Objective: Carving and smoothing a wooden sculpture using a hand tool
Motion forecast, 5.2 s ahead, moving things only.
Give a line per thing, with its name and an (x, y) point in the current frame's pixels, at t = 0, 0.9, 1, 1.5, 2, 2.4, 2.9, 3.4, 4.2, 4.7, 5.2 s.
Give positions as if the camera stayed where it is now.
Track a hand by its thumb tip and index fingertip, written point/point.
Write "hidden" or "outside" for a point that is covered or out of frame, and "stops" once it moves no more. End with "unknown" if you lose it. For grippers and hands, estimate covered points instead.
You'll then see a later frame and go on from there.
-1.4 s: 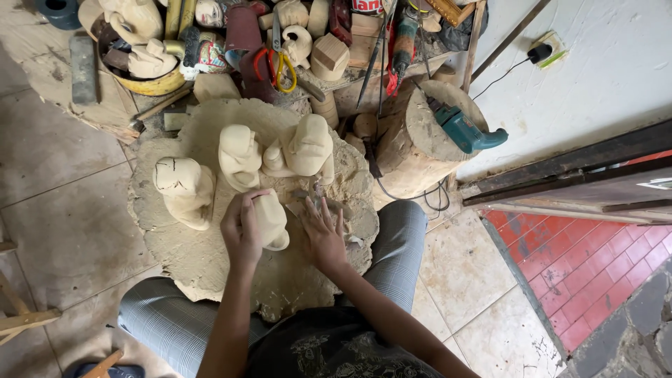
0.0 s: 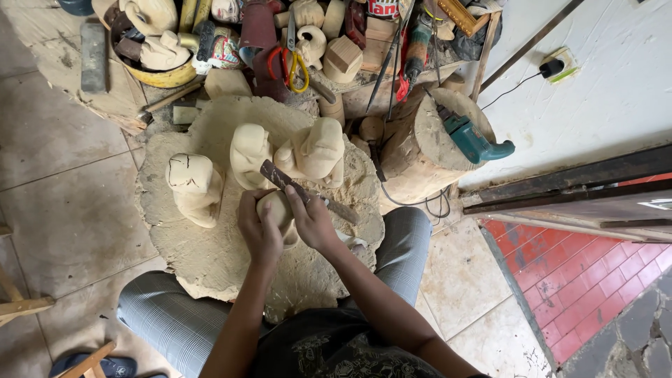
dark brown folded sandpaper: (284, 182) (277, 186) (273, 181) (274, 180) (278, 181) (272, 181) (321, 222) (346, 213) (342, 217) (302, 207) (292, 205)
left hand: (263, 202)/(271, 195) (261, 202)/(273, 194) (260, 202)/(273, 195) (256, 202)/(269, 192) (262, 200)/(272, 194) (259, 202)/(272, 196) (268, 201)/(274, 195) (285, 188)/(283, 187) (270, 192)/(286, 187) (270, 213)/(269, 192) (275, 212)/(274, 192)
right hand: (283, 186)/(288, 216) (283, 194)/(268, 176) (277, 188)/(265, 183) (272, 178)/(264, 208) (281, 188)/(271, 186) (287, 187)/(274, 170) (331, 228)/(317, 227) (352, 209)/(358, 224) (340, 212)/(348, 196) (289, 204)/(296, 179) (282, 211)/(282, 190)

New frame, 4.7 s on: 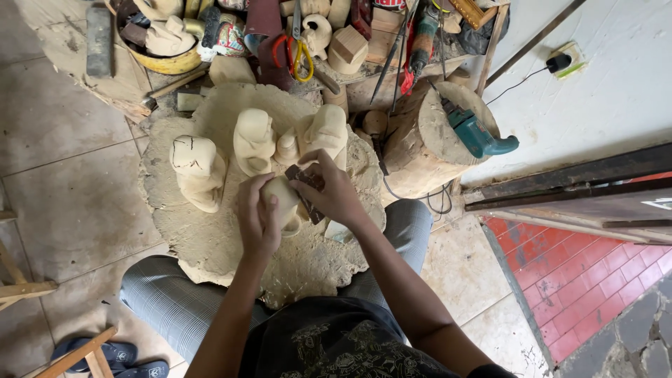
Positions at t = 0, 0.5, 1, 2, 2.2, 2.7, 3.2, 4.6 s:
dark brown folded sandpaper: (304, 191) (294, 188) (299, 197) (299, 190) (279, 166) (279, 163) (283, 165) (320, 201)
right hand: (291, 187)/(299, 162) (285, 194)/(285, 173) (295, 196)/(287, 177) (299, 192)/(286, 175) (275, 163)/(268, 179) (288, 181)/(278, 164) (291, 180)/(281, 173) (323, 210)/(330, 232)

